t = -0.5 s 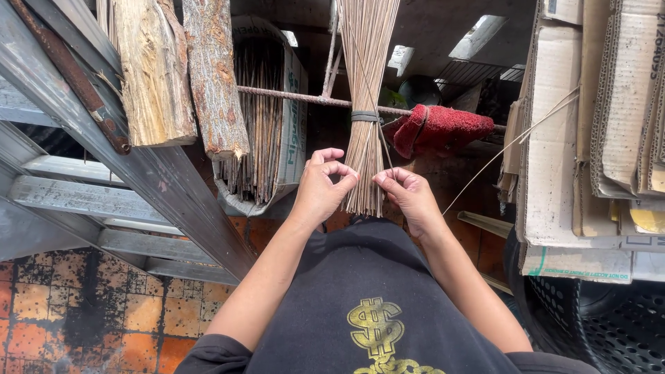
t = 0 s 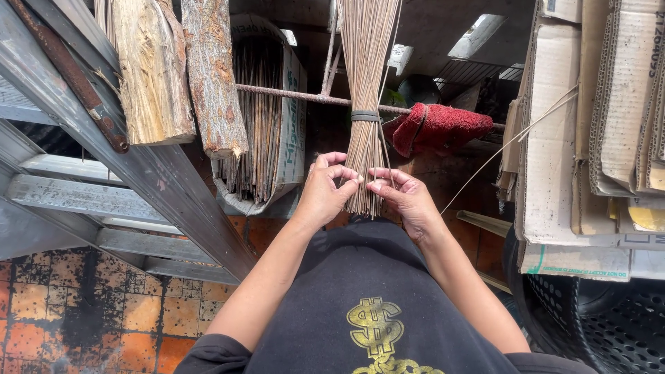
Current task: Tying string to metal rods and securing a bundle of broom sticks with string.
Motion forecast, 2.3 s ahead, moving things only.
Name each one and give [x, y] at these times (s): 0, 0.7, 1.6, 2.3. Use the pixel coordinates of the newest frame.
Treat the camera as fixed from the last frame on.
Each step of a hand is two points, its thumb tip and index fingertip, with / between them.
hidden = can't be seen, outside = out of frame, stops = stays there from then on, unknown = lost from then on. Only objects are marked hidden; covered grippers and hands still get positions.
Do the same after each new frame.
bundle of broom sticks tied with a dark band: [365, 104] [366, 116] [366, 122] [372, 104]
single thin broom stick: [378, 103] [372, 120] [407, 113] [393, 106]
left hand: [357, 185]/[356, 183] [359, 200]/[343, 193] [362, 226]/[363, 223] [360, 174]/[346, 158]
right hand: [367, 187]/[371, 172] [375, 193]/[372, 186] [394, 184]/[395, 181] [384, 184]/[385, 170]

